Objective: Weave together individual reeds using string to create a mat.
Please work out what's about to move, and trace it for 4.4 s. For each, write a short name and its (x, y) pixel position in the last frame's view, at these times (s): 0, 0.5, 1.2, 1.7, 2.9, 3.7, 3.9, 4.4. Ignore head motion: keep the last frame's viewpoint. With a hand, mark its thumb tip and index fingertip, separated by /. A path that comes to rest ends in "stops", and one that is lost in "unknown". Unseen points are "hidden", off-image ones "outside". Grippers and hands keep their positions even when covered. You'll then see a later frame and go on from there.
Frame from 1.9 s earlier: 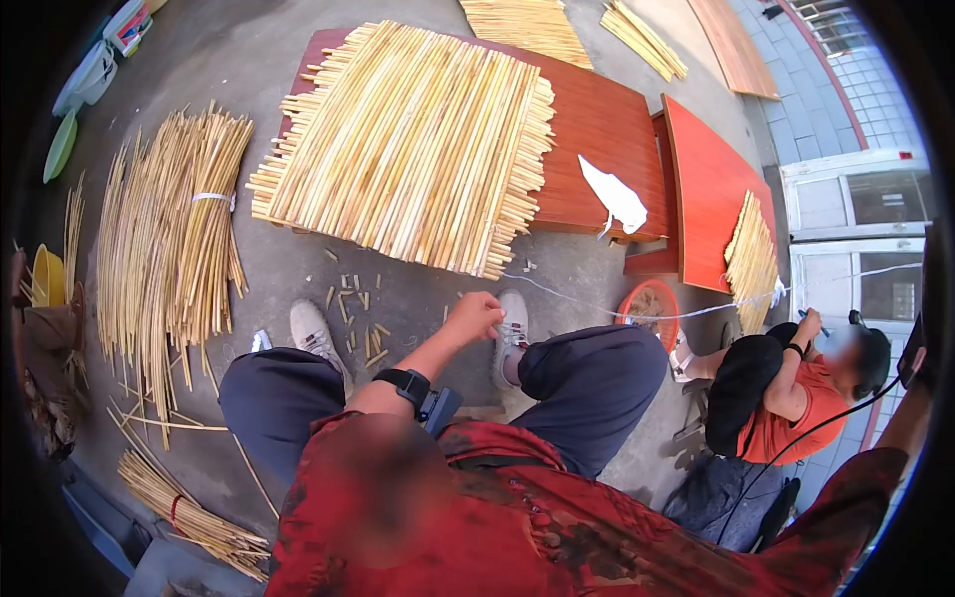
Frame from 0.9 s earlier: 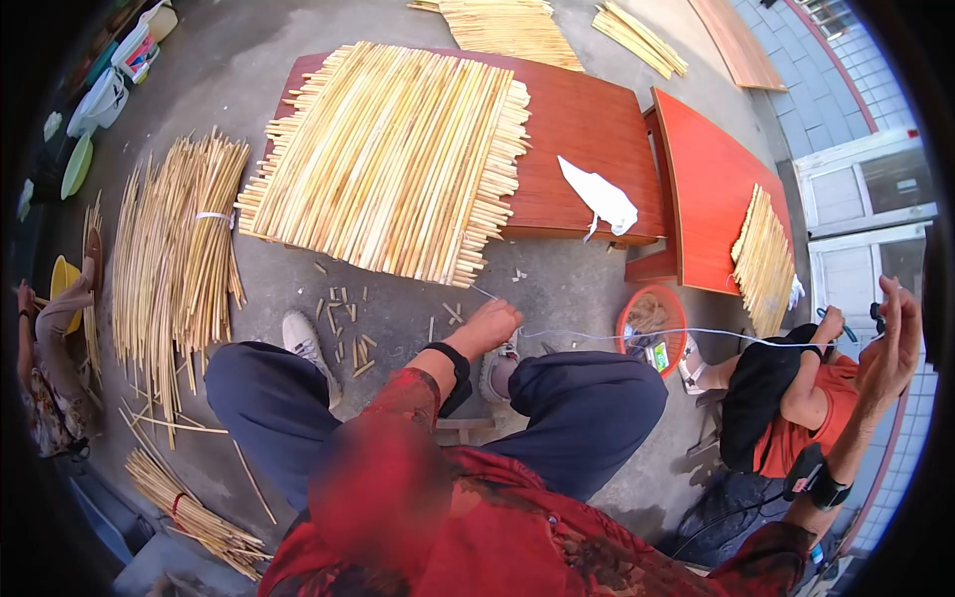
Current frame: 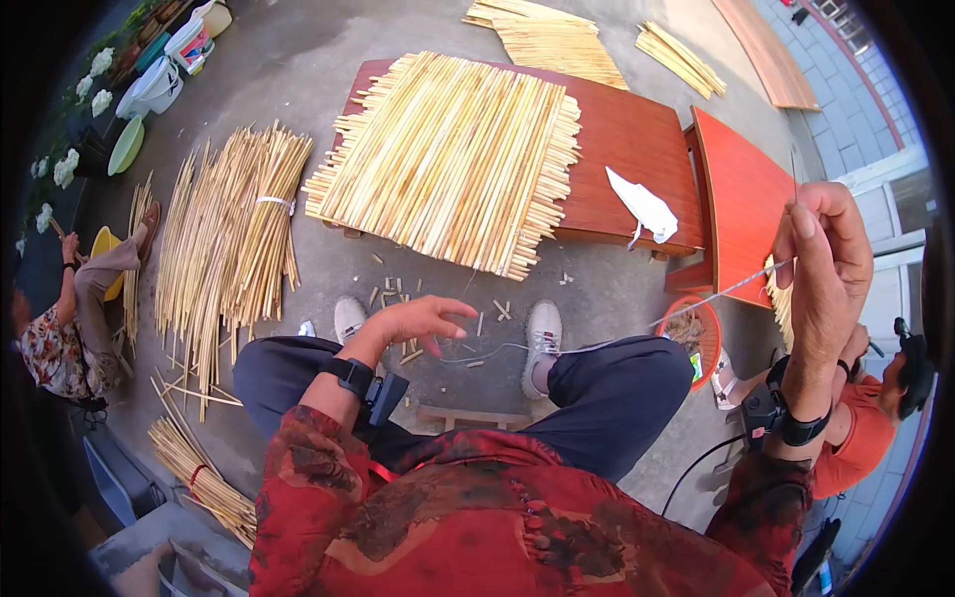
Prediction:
thin white string with needle: (657, 322) (465, 299) hidden hidden hidden hidden hidden hidden
left hand: (460, 310)/(472, 300) (446, 261)/(447, 265) (471, 265)/(478, 264) stops
right hand: (778, 196)/(771, 191) (498, 259)/(504, 259) (496, 267)/(491, 262) stops

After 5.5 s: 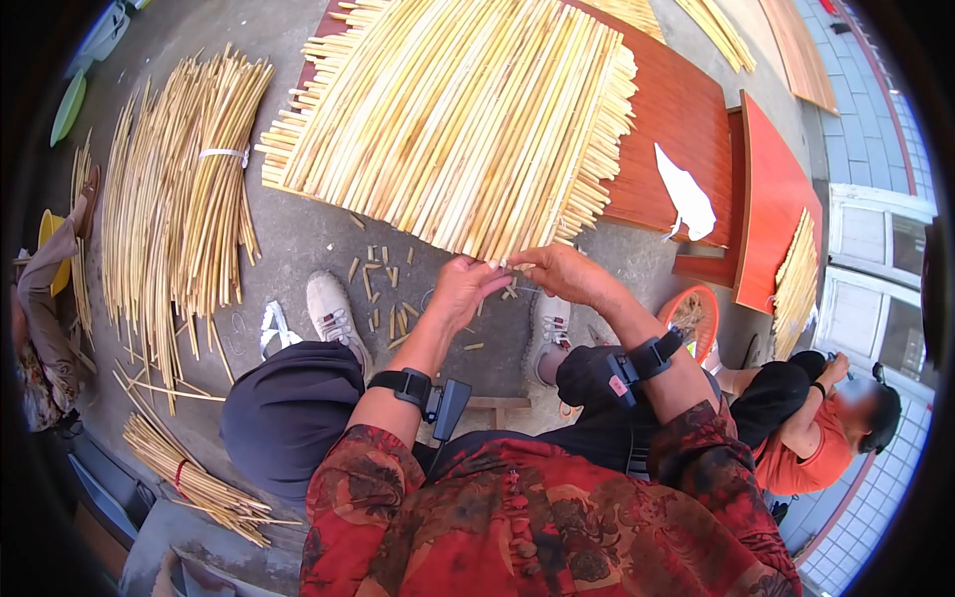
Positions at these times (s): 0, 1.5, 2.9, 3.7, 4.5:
right hand: (529, 274)/(512, 267) (510, 273)/(513, 273) (537, 266)/(538, 262) stops

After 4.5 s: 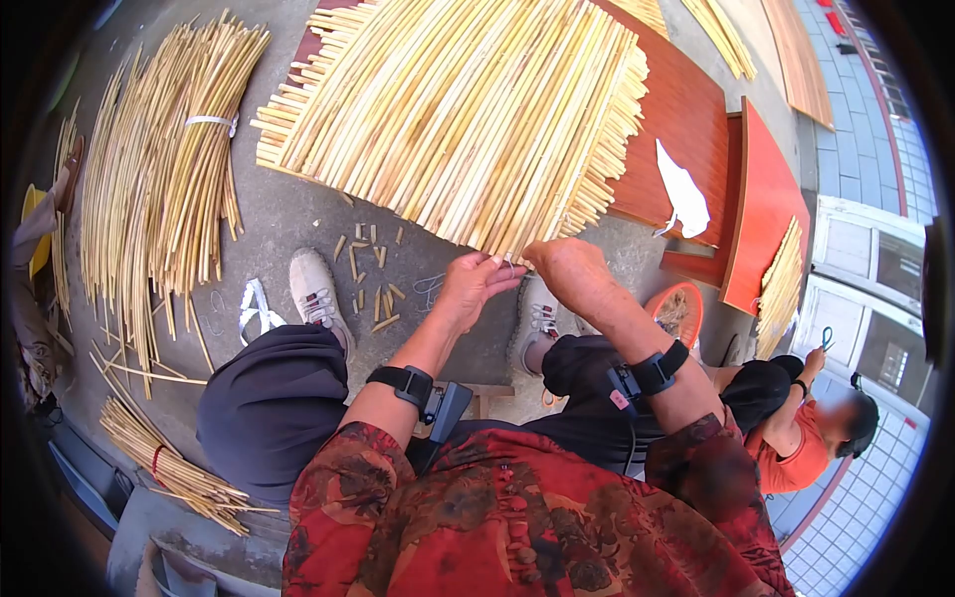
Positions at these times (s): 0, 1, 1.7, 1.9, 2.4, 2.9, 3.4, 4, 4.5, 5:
right hand: (536, 261)/(534, 262) (529, 268)/(530, 267) (519, 267)/(522, 265) (517, 268)/(520, 267) (512, 271)/(518, 268) (512, 266)/(518, 263) (517, 268)/(522, 264) (518, 268)/(523, 265) (517, 267)/(519, 266) (526, 261)/(527, 253)

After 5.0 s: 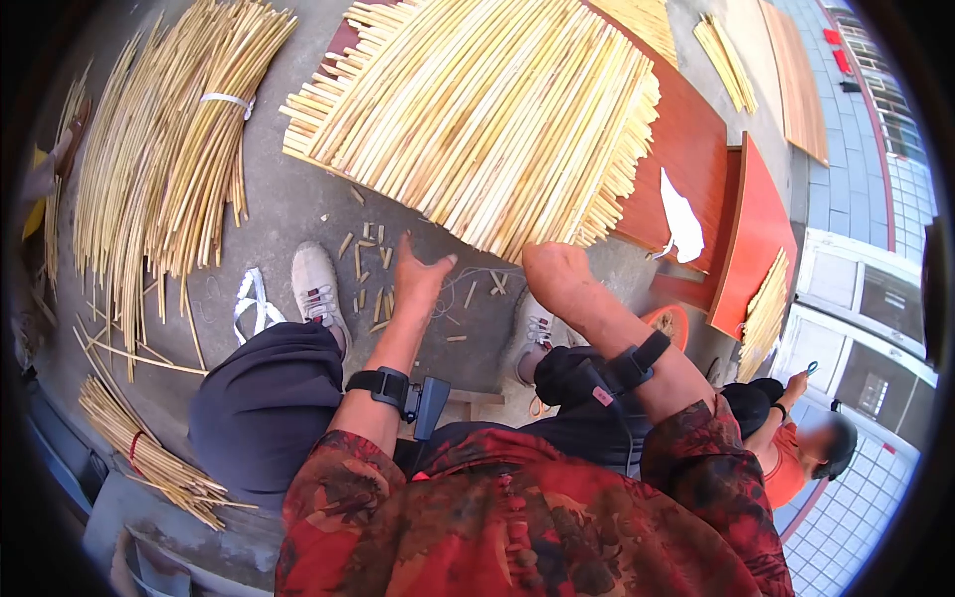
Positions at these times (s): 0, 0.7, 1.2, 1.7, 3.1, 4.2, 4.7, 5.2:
thin white string with needle: (455, 291) (441, 388) hidden hidden outside (529, 518) (506, 409) (491, 353)
white cloth strip: (255, 301) (255, 301) (255, 301) (259, 359) outside outside (218, 463) (205, 437)
left hand: (439, 270)/(395, 253) (322, 415)/(346, 432) (255, 374)/(242, 364) (270, 310)/(262, 309) outside/(268, 596) (330, 583)/(333, 567) (291, 319)/(287, 310) (306, 291)/(312, 289)
right hand: (537, 276)/(538, 269) (530, 366)/(523, 349) (520, 342)/(514, 328) (508, 342)/(505, 329) outside (361, 583)/(355, 582) (692, 344)/(695, 316) (686, 306)/(676, 289)

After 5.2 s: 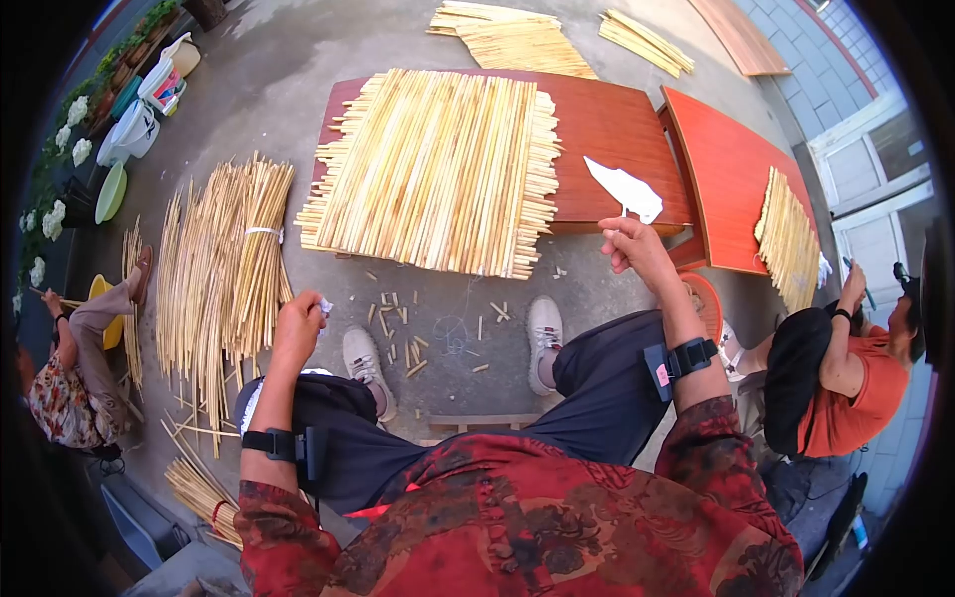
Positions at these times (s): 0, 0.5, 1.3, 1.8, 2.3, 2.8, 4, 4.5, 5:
thin white string with needle: (457, 331) (452, 330) (457, 325) (469, 328) (465, 333) (459, 340) (446, 371) (443, 361) (439, 363)
white cloth strip: (251, 406) (254, 409) (261, 395) (263, 401) (256, 407) (257, 415) (302, 418) (295, 409) (291, 405)
left hand: (317, 308)/(322, 308) (322, 304)/(330, 302) (323, 299)/(331, 295) (332, 295)/(339, 296) (326, 296)/(332, 302) (350, 339)/(353, 338) (395, 479)/(397, 438) (387, 448)/(390, 411) (396, 444)/(397, 410)
right hand: (608, 233)/(599, 226) (572, 230)/(563, 224) (542, 236)/(535, 232) (535, 237)/(528, 232) (546, 237)/(538, 232) (510, 243)/(500, 238) (403, 445)/(394, 435) (391, 429)/(365, 412) (404, 417)/(382, 405)

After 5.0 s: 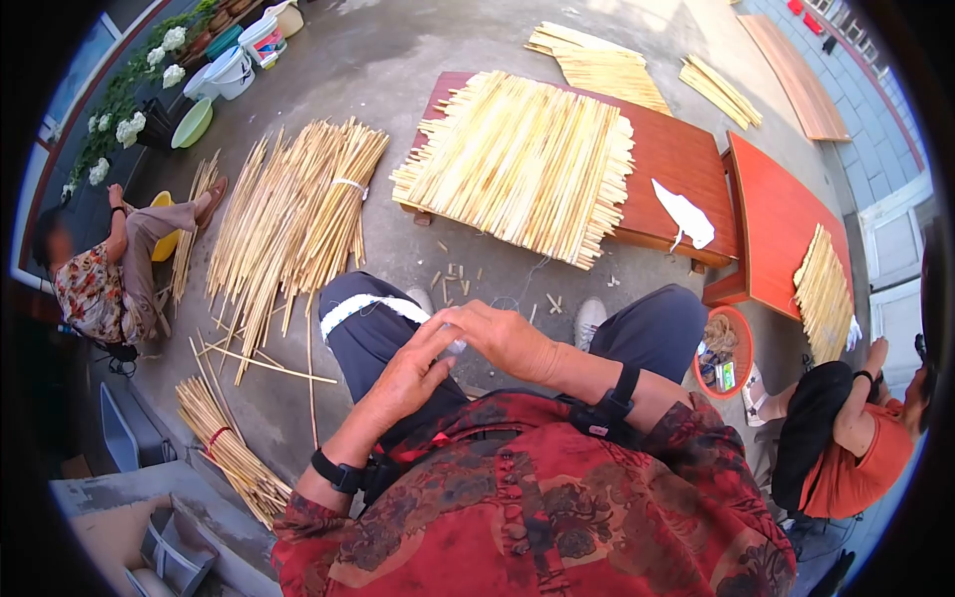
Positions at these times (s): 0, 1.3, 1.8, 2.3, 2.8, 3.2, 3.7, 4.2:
thin white string with needle: (515, 296) (522, 273) (527, 261) (509, 288) (489, 319) (485, 328) (481, 326) (504, 272)
white cloth strip: (370, 301) (363, 307) (361, 304) (354, 305) (351, 309) (343, 323) (327, 332) (318, 332)
left hand: (454, 366)/(464, 332) (465, 302)/(469, 292) (451, 301)/(460, 287) (446, 296)/(459, 260) (423, 290)/(442, 261) (392, 267)/(432, 246) (388, 275)/(423, 261) (345, 285)/(391, 268)
right hand: (469, 340)/(455, 322) (474, 305)/(454, 271) (460, 292)/(454, 276) (461, 275)/(467, 265) (439, 277)/(441, 260) (429, 265)/(434, 258) (426, 276)/(436, 268) (411, 270)/(398, 252)

